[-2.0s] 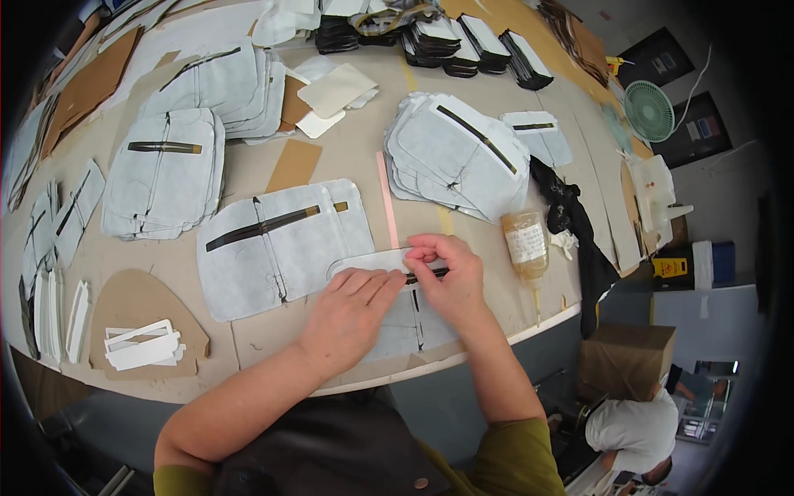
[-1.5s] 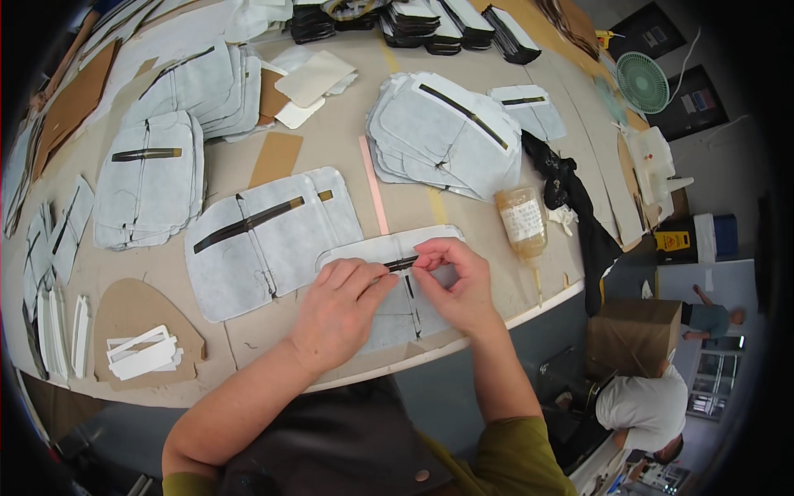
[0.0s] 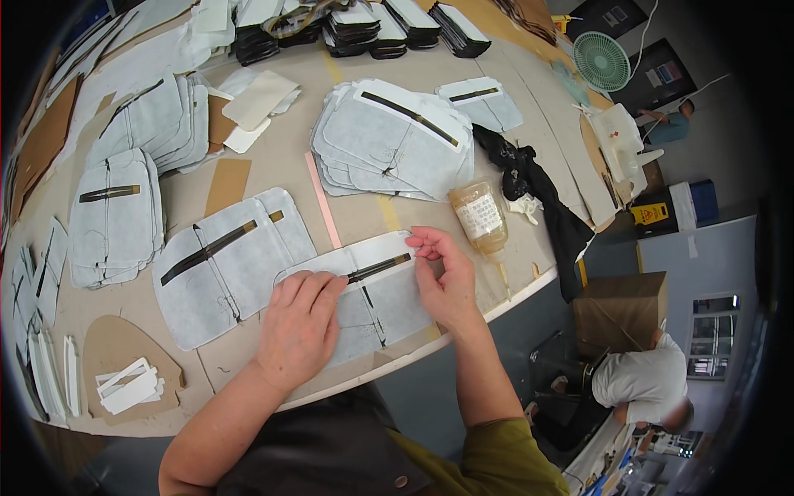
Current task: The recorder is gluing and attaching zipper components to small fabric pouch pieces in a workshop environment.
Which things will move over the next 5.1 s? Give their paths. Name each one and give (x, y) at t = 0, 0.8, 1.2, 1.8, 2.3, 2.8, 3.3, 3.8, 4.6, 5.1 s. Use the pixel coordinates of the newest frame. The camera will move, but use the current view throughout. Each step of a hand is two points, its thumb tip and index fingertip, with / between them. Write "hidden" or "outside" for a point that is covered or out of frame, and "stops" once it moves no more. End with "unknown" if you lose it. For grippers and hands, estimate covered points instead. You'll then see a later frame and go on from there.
gray slotted fabric panel with white frame: (360, 298) (351, 305) (344, 308) (340, 307) (354, 306) (365, 313) (356, 312) (321, 341) stops
left hand: (327, 312)/(343, 281) (326, 302)/(334, 274) (286, 311)/(291, 276) (288, 312)/(287, 278) (309, 336)/(313, 304) (306, 331)/(299, 289) (322, 317)/(294, 247) (261, 333)/(252, 282) (317, 351)/(339, 311) (311, 351)/(321, 308)
right hand: (420, 261)/(415, 232) (364, 259)/(361, 246) (366, 262)/(367, 244) (358, 278)/(363, 244) (370, 257)/(379, 223) (406, 268)/(406, 237) (405, 261)/(413, 239) (380, 317)/(374, 294) (350, 298)/(342, 283) (375, 316)/(370, 308)

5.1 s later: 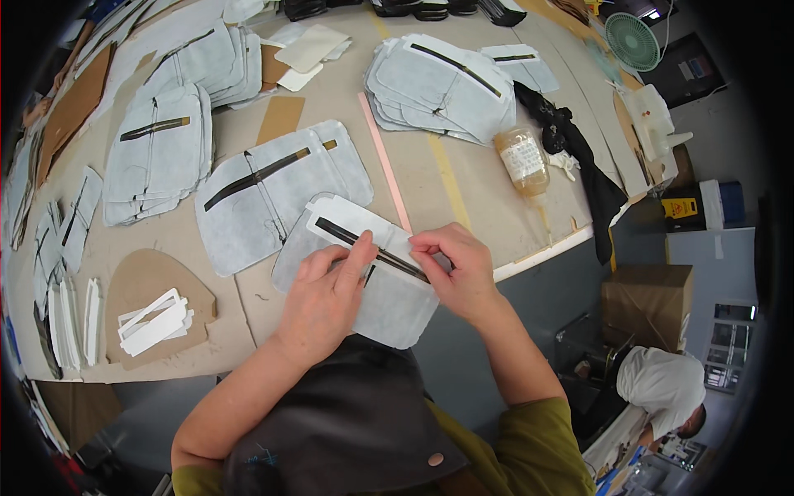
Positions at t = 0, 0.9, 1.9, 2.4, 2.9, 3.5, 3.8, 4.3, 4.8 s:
gray slotted fabric panel with white frame: (363, 270) (366, 271) (375, 272) (383, 256) (440, 89) stops
gray slotted fabric panel: (263, 198) (263, 198) (263, 198) (263, 198) (262, 202) (260, 201) (333, 233) (419, 235) (408, 239)
left hand: (352, 287)/(368, 235) (387, 317)/(416, 283) (349, 284)/(353, 239) (334, 276)/(318, 223) (313, 249)/(310, 212) (300, 231)/(293, 193) (381, 284)/(394, 254) (390, 286)/(386, 233) (380, 295)/(368, 232)
right hand: (419, 252)/(416, 241) (432, 259)/(433, 227) (435, 248)/(436, 216) (441, 215)/(446, 188) (499, 90)/(513, 65) (361, 161)/(358, 144) (391, 205)/(385, 152) (467, 217)/(468, 176) (417, 225)/(409, 197)

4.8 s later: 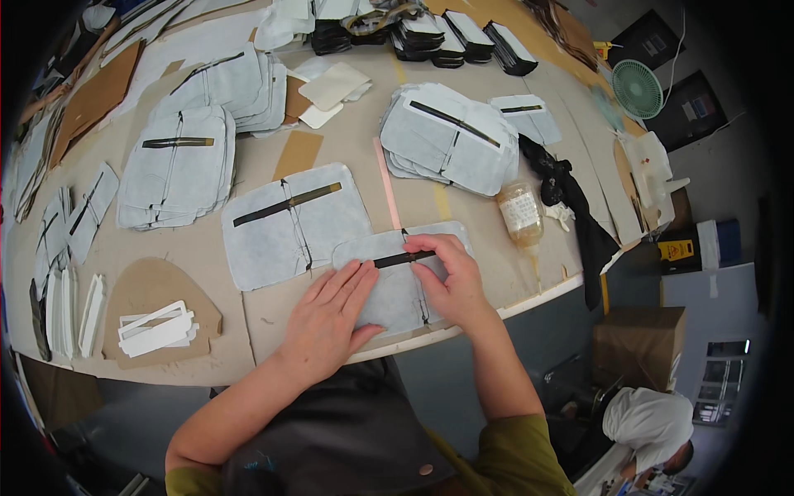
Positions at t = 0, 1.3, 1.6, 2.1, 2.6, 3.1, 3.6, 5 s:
gray slotted fabric panel: (407, 280) (294, 315) stops
glue squeeze bottle: (520, 216) (566, 107) (141, 191) (49, 270) (56, 295) (59, 295) (60, 291) (107, 266)
left hand: (376, 329)/(371, 271) (171, 371)/(161, 359) (179, 365)/(159, 343) (169, 361)/(156, 346) (166, 350)/(152, 339) (168, 349)/(153, 337) (166, 349)/(153, 338) (149, 349)/(133, 333)
right hand: (416, 267)/(411, 241) (602, 113)/(567, 82) (218, 119)/(215, 112) (78, 247)/(93, 199) (81, 287)/(84, 249) (84, 287)/(86, 252) (84, 283)/(88, 249) (155, 261)/(159, 221)

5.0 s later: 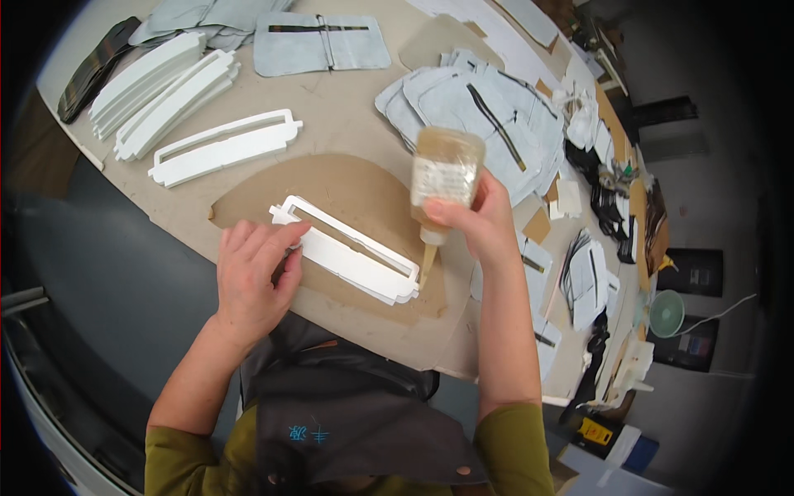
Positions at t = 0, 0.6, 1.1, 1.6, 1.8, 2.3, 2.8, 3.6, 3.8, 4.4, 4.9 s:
glue squeeze bottle: (445, 180) (381, 133) (368, 118) (373, 103) (391, 116) (447, 152) (509, 203) (374, 127) (335, 127) (332, 129) (386, 161)
left hand: (291, 252)/(304, 225) (312, 256)/(320, 238) (312, 260)/(321, 238) (311, 259)/(320, 239) (309, 257)/(318, 239) (303, 254)/(312, 237) (296, 253)/(310, 234) (285, 238)/(303, 212) (282, 237)/(304, 207) stops
right hand: (433, 206)/(440, 167) (355, 169)/(395, 104) (344, 150)/(379, 103) (348, 137)/(387, 93) (365, 149)/(401, 106) (418, 178)/(445, 137) (481, 215)/(503, 186) (352, 164)/(388, 113) (318, 162)/(356, 112) (322, 163)/(358, 114) (366, 194)/(392, 147)

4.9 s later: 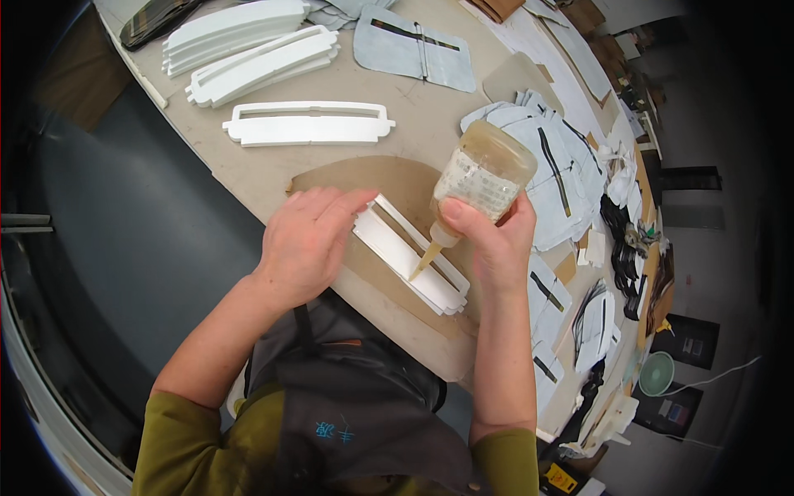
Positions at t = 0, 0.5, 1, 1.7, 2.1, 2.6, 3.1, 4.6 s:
glue squeeze bottle: (481, 180) (514, 222) (619, 382) (591, 392) (576, 397) stops
white slotted zipper frame: (408, 253) (410, 252) (418, 258) (405, 249) (407, 249) (408, 249) (408, 249) (392, 239)
left hand: (343, 223)/(372, 198) (340, 213)/(363, 189) (383, 272)/(406, 253) (421, 288)/(424, 282) (427, 287)/(427, 284) (422, 292)/(430, 278) (421, 289)/(425, 282) (529, 186)/(533, 179)
right hand: (447, 204)/(470, 165) (481, 240)/(497, 203) (625, 383)/(619, 365) (566, 367)/(582, 352) (418, 335)/(431, 303) (417, 334)/(433, 302) (416, 334)/(432, 300) (433, 286)/(439, 277)

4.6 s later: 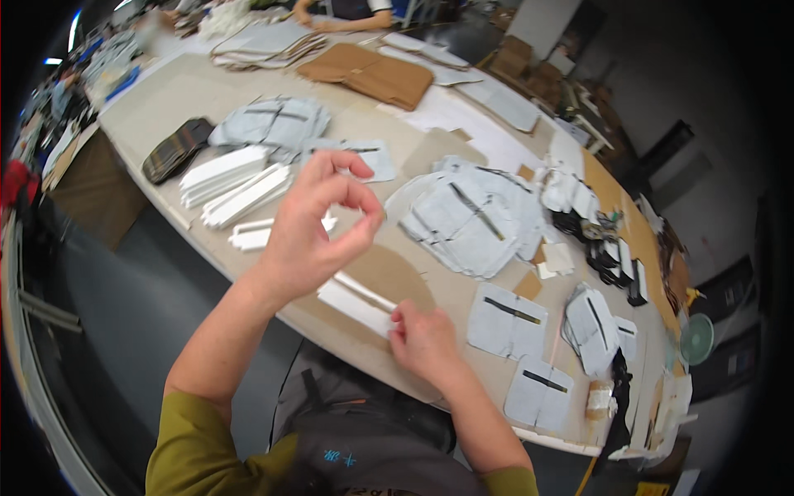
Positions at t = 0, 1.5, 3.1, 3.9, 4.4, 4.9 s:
white slotted zipper frame: (357, 301) (552, 384) (528, 378) (530, 378) (532, 378) (522, 377)
left hand: (371, 218)/(367, 213) (518, 360)/(507, 367) (500, 361)/(491, 360) (503, 363)/(496, 361) (500, 363)/(498, 356) (506, 353)/(507, 343)
right hand: (399, 331)/(401, 322) (580, 396)/(579, 391) (551, 383)/(555, 383) stops

